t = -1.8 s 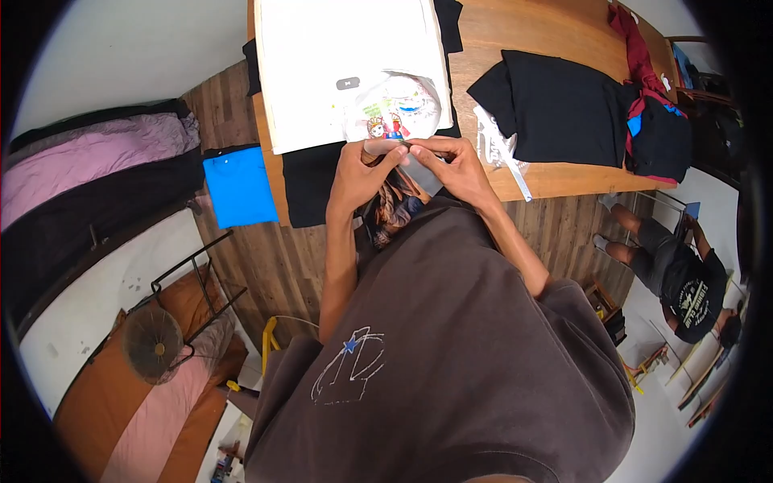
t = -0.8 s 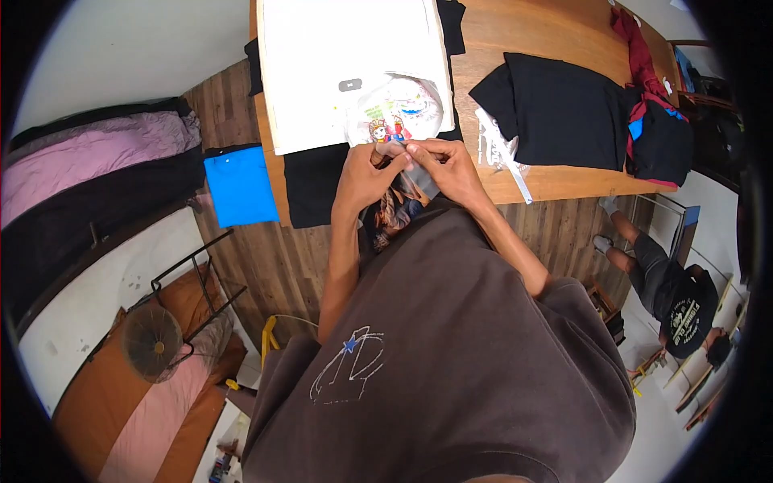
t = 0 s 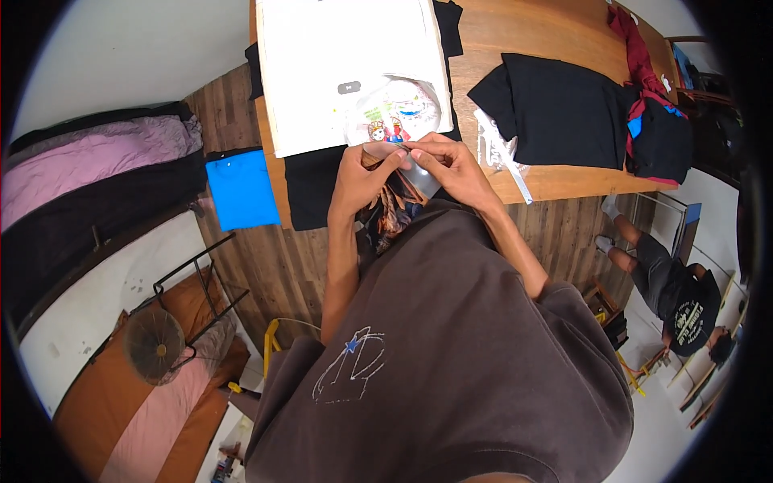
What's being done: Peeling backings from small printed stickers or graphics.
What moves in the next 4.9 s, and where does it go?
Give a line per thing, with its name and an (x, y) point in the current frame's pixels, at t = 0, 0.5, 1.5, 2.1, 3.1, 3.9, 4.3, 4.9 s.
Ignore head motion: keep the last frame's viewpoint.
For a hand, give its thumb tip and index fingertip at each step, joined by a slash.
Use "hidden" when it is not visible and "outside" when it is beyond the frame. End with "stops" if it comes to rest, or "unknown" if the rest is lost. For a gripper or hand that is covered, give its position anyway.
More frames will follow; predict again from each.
small black tweezers: (413, 149) (413, 149) (417, 150) (433, 133) (423, 149) (423, 150) stops
left hand: (397, 151)/(401, 155) (400, 154)/(405, 159) (406, 169)/(406, 169) (408, 177)/(414, 173) (401, 152)/(404, 148) (402, 153)/(403, 151) (401, 153)/(403, 151) (404, 159)/(404, 160)
right hand: (410, 154)/(399, 146) (407, 153)/(398, 145) (406, 146)/(399, 151) (414, 142)/(414, 154) (417, 156)/(410, 143) (417, 156)/(410, 143) (414, 155)/(407, 141) (409, 156)/(403, 145)

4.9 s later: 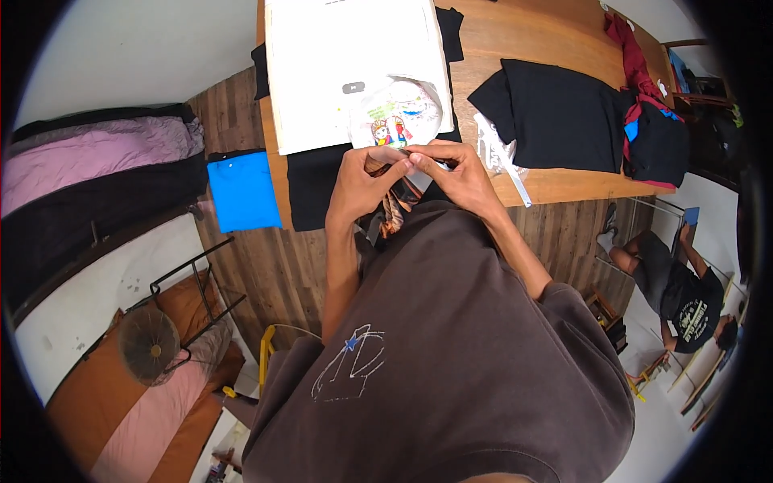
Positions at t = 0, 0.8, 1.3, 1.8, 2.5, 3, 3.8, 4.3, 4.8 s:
small black tweezers: (418, 153) (412, 156) (405, 161) (403, 159) (403, 145) (409, 159) (406, 159) (399, 155) (397, 155)
right hand: (410, 159)/(404, 148) (411, 160)/(402, 152) (402, 165)/(394, 153) (400, 165)/(391, 153) (405, 143)/(396, 151) (409, 160)/(401, 152) (404, 159)/(400, 152) (399, 157)/(394, 152) (395, 157)/(390, 149)

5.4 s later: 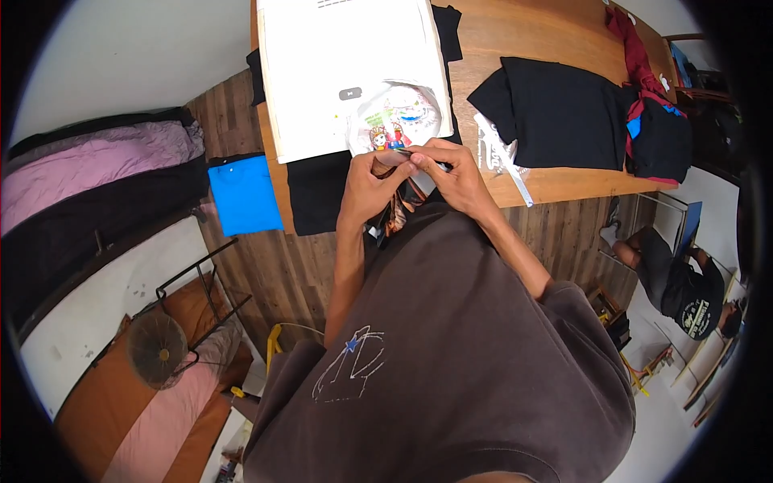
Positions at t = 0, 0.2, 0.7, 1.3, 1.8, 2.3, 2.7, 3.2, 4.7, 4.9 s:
printed transfer film sheet: (403, 198) (402, 197) (398, 200) (416, 206) (428, 201) (441, 195) (454, 197) (416, 183) (403, 162) (397, 168)
small black tweezers: (412, 155) (412, 154) (409, 154) (434, 159) (447, 157) (465, 130) (494, 114) (362, 91) (441, 126) (490, 167)
left hand: (408, 163)/(409, 163) (409, 163)/(409, 165) (407, 165)/(407, 168) (431, 170)/(431, 168) (443, 166)/(438, 163) (458, 170)/(454, 173) (471, 185)/(468, 186) (429, 175)/(426, 176) (409, 137)/(410, 141) (400, 148)/(399, 149)
right hand: (410, 158)/(403, 150) (409, 156)/(402, 148) (404, 154)/(401, 157) (427, 154)/(424, 169) (438, 151)/(435, 164) (463, 113)/(455, 133) (475, 110)/(484, 120) (367, 82)/(371, 81) (415, 134)/(417, 126) (456, 184)/(458, 175)

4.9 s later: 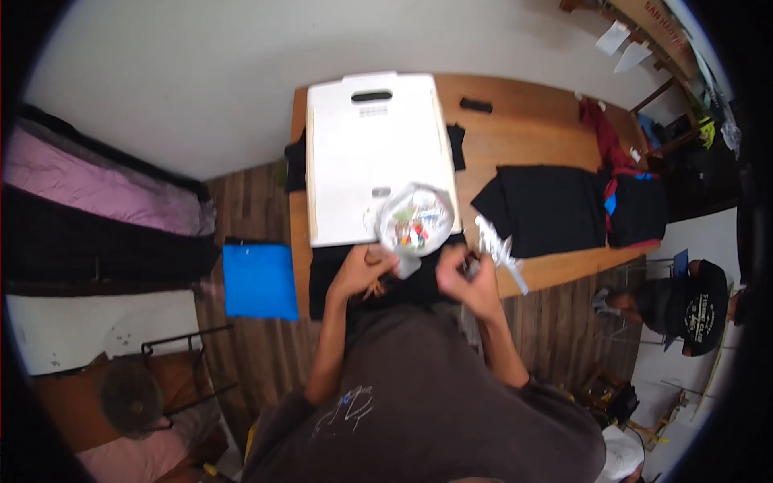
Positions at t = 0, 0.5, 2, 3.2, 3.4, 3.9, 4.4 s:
printed transfer film sheet: (386, 278) (384, 278) (419, 285) (404, 276) (404, 277) (396, 282) (396, 284)
small black tweezers: (467, 263) (553, 435) hidden (440, 251) (435, 239) (418, 253) (414, 258)
left hand: (390, 258)/(389, 260) (389, 263)/(389, 265) (421, 273)/(420, 272) (408, 251)/(405, 248) (406, 253)/(401, 251) (394, 255)/(395, 256) (388, 258)/(390, 257)
right hand: (436, 281)/(439, 274) (513, 471)/(516, 471) (553, 458)/(530, 462) (421, 249)/(423, 254) (434, 240)/(421, 235) (414, 254)/(404, 247) (409, 260)/(401, 253)

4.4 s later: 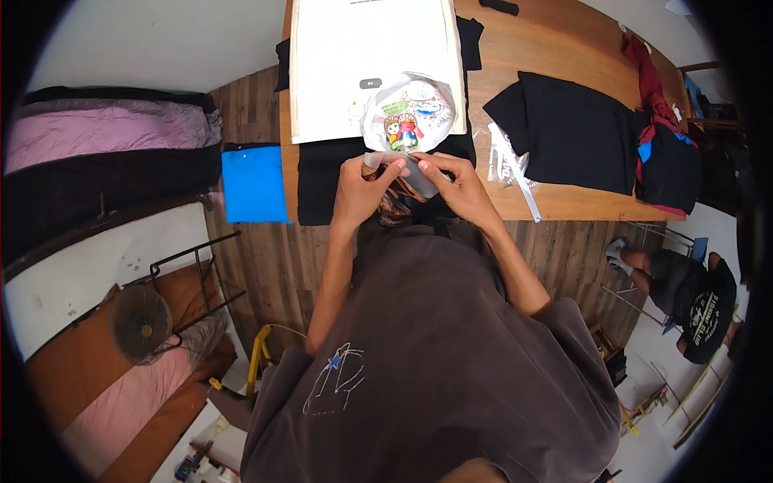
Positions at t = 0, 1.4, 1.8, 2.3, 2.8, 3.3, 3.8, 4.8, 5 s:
printed transfer film sheet: (401, 188) (395, 198) (389, 201) (380, 203) (377, 206) (383, 203) (386, 200) (384, 193) (385, 193)
small black tweezers: (424, 163) (423, 166) (419, 167) (415, 169) (411, 170) (411, 167) (410, 165) (404, 149) (411, 156)
left hand: (395, 160)/(398, 159) (398, 162)/(399, 164) (394, 165)/(395, 167) (391, 165)/(392, 167) (392, 168)/(393, 170) (388, 162)/(389, 167) (384, 156)/(388, 163) (382, 151)/(383, 155) (383, 151)/(386, 152)
right hand: (417, 165)/(410, 156) (411, 164)/(407, 159) (405, 164)/(400, 161) (401, 164)/(394, 162) (397, 163)/(388, 161) (397, 160)/(389, 159) (397, 161)/(391, 156) (403, 146)/(391, 152) (399, 154)/(390, 150)

